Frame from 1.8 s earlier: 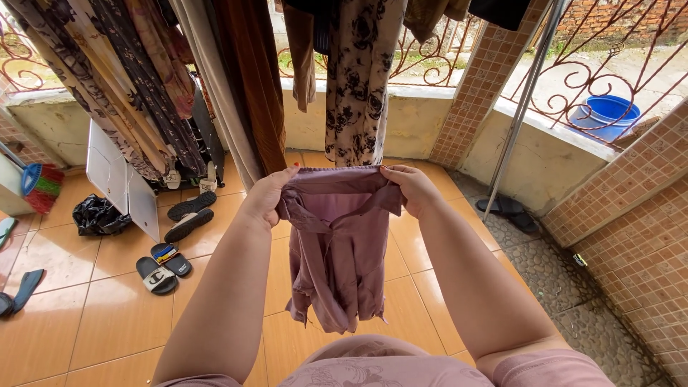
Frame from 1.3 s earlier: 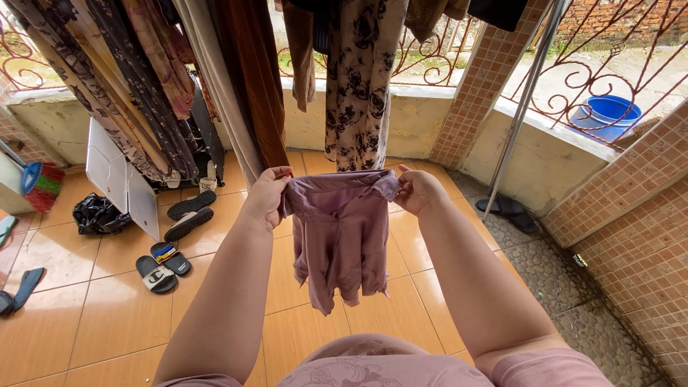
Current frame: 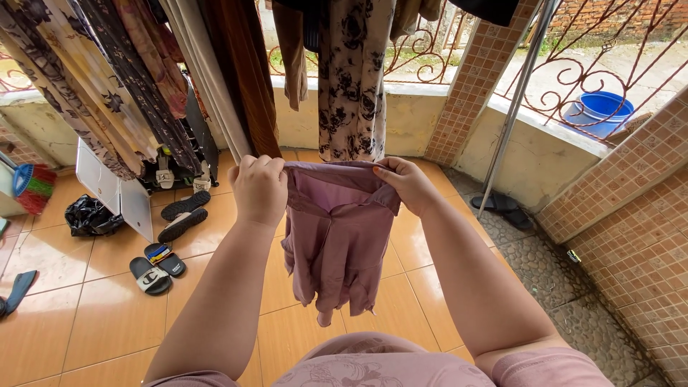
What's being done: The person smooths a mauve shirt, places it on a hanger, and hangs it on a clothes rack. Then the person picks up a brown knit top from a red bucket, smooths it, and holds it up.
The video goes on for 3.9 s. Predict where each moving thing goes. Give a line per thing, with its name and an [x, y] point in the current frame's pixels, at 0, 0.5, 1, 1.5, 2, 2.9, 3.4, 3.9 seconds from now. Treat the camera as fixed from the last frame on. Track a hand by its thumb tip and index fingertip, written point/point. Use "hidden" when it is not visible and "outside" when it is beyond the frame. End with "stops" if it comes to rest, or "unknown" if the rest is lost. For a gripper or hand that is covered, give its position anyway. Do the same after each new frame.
mauve shirt: [337, 234] [336, 223] [335, 238] [343, 239] [334, 228] [329, 229] [333, 213] [327, 222]
left hand: [277, 174]/[282, 172] [281, 159]/[289, 152] [299, 159]/[300, 168] [307, 161]/[306, 172] [310, 156]/[308, 161] [268, 160]/[270, 157] [264, 151]/[262, 151] [263, 145]/[276, 162]
right hand: [373, 171]/[371, 168] [391, 185]/[381, 175] [390, 212]/[376, 203] [378, 171]/[372, 176] [353, 212]/[353, 201] [376, 178]/[372, 169] [398, 154]/[390, 147] [401, 151]/[394, 154]

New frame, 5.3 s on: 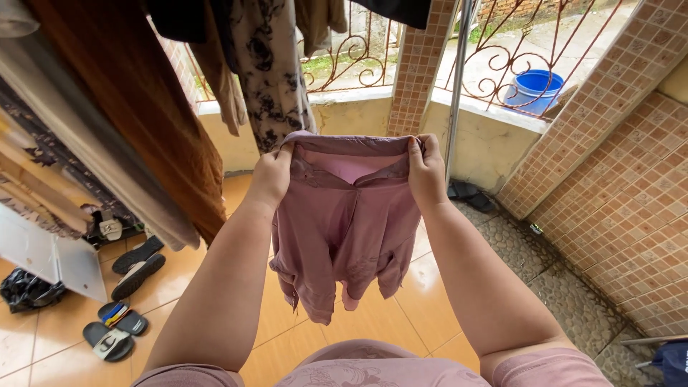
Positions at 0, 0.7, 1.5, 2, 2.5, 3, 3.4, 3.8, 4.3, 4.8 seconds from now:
mauve shirt: [346, 220] [403, 170] [390, 161] [379, 143] [389, 125] [426, 16] outside outside outside outside
left hand: [293, 143]/[298, 169] [356, 106]/[358, 133] [348, 101]/[351, 124] [347, 89]/[349, 113] [359, 64]/[361, 89] outside outside outside outside outside
right hand: [416, 140]/[413, 147] [461, 106]/[454, 113] [440, 101]/[436, 106] [434, 95]/[430, 101] [443, 74]/[438, 81] outside outside outside outside outside

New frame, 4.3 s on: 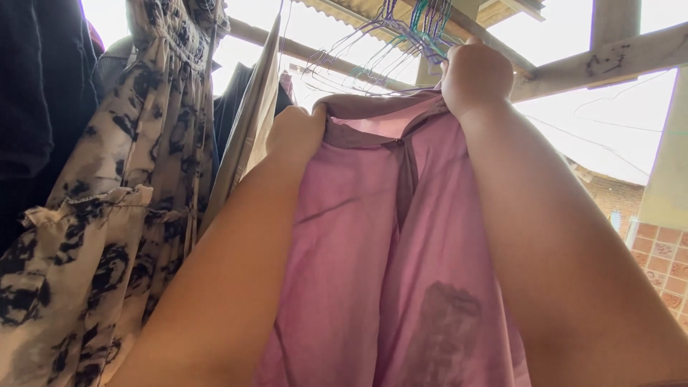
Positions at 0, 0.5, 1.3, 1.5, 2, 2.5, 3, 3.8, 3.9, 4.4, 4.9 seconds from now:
mauve shirt: [387, 247] [367, 250] [339, 279] [319, 281] [307, 276] [320, 284] [328, 272] [318, 339] [318, 357] outside outside
thin wire hanger: hidden hidden hidden hidden hidden [350, 104] [350, 83] [390, 146] [390, 159] [364, 234] [338, 274]
left hand: [317, 104]/[315, 136] [302, 114]/[296, 142] [295, 126]/[286, 155] [277, 125]/[265, 151] [272, 128]/[259, 156] [279, 128]/[265, 156] [287, 115]/[272, 136] [299, 175]/[281, 193] [300, 186]/[282, 203] [294, 274]/[274, 297] [270, 327]/[249, 350]
right hand: [445, 62]/[456, 69] [425, 87]/[429, 86] [419, 99]/[408, 110] [396, 104]/[385, 113] [386, 111]/[374, 116] [393, 105]/[383, 115] [407, 69]/[398, 78] [440, 188]/[428, 192] [441, 209]/[427, 212] [423, 308]/[413, 308] [404, 360]/[396, 360]

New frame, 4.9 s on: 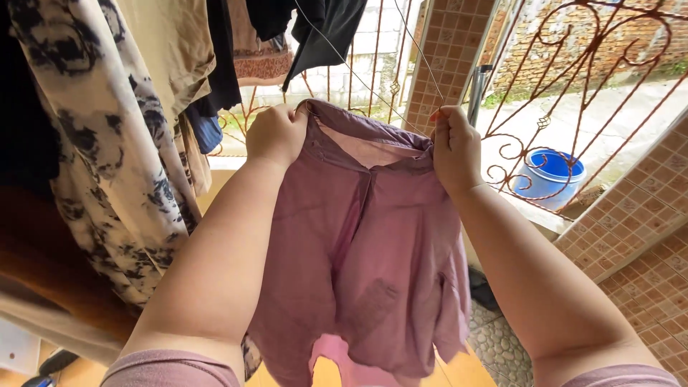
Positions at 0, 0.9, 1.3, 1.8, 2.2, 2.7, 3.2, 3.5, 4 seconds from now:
mauve shirt: [360, 242] [326, 292] outside outside outside outside outside outside outside
thin wire hanger: [368, 41] [357, 152] [373, 250] [479, 314] [571, 379] outside outside outside [619, 379]
left hand: [309, 108]/[297, 132] [266, 210]/[261, 228] [268, 285]/[258, 306] [329, 289]/[337, 301] [398, 296]/[415, 315] [475, 339]/[473, 336] [498, 309]/[502, 318] [506, 287]/[522, 297] [459, 277]/[475, 293]
right hand: [443, 117]/[434, 119] [430, 223]/[417, 224] [457, 331]/[443, 331] outside outside outside outside outside [629, 359]/outside

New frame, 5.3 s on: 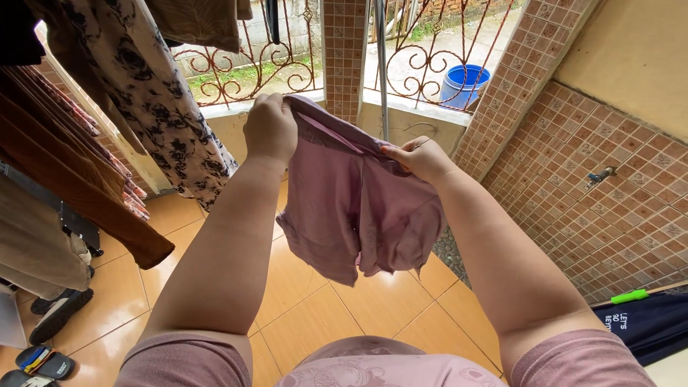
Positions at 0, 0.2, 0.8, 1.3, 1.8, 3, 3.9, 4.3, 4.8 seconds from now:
mauve shirt: [360, 199] [368, 204] [367, 221] [349, 211] [337, 193] [341, 232] [364, 200] [360, 203] [368, 205]
thin wire hanger: [400, 154] [387, 158] [383, 139] [371, 131] [361, 123] [367, 129] [367, 111] [371, 111] [374, 105]
left hand: [285, 102]/[286, 112] [321, 118]/[324, 130] [347, 149]/[343, 158] [310, 127]/[307, 140] [314, 133]/[319, 134] [331, 121]/[319, 134] [273, 136]/[280, 134] [277, 126]/[274, 129] [268, 141]/[274, 142]
right hand: [385, 152]/[405, 172] [366, 163]/[381, 176] [381, 117]/[375, 129] [416, 131]/[410, 124] [395, 125]/[402, 133] [410, 131]/[416, 117] [434, 137]/[430, 142] [458, 131]/[448, 134] [465, 130]/[459, 132]

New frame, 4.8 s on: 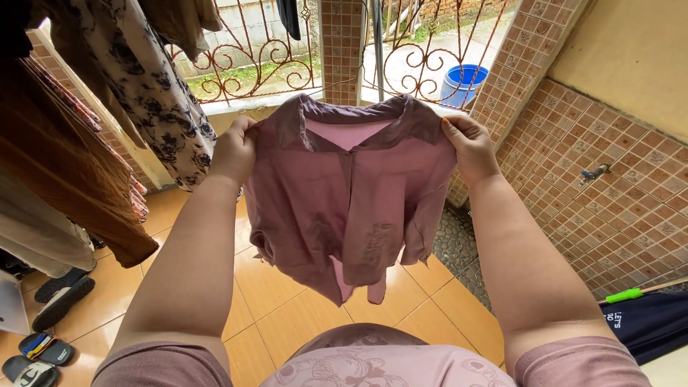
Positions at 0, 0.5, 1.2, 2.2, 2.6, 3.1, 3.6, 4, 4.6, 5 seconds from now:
mauve shirt: [349, 191] [357, 184] [369, 164] [348, 120] [331, 91] [326, 68] [329, 59] [334, 26] outside outside
thin wire hanger: [355, 95] [365, 87] [374, 63] [355, 26] [346, 7] outside outside outside outside outside
left hand: [254, 129]/[261, 131] [285, 144]/[269, 128] [265, 109]/[272, 117] [264, 61]/[270, 65] [253, 38]/[259, 43] [251, 25]/[257, 28] [258, 8]/[265, 11] outside outside outside
right hand: [442, 119]/[436, 121] [457, 111]/[455, 109] [464, 96]/[462, 94] [435, 60]/[432, 58] [412, 44]/[412, 42] [401, 35]/[401, 33] [402, 10]/[401, 8] outside outside outside

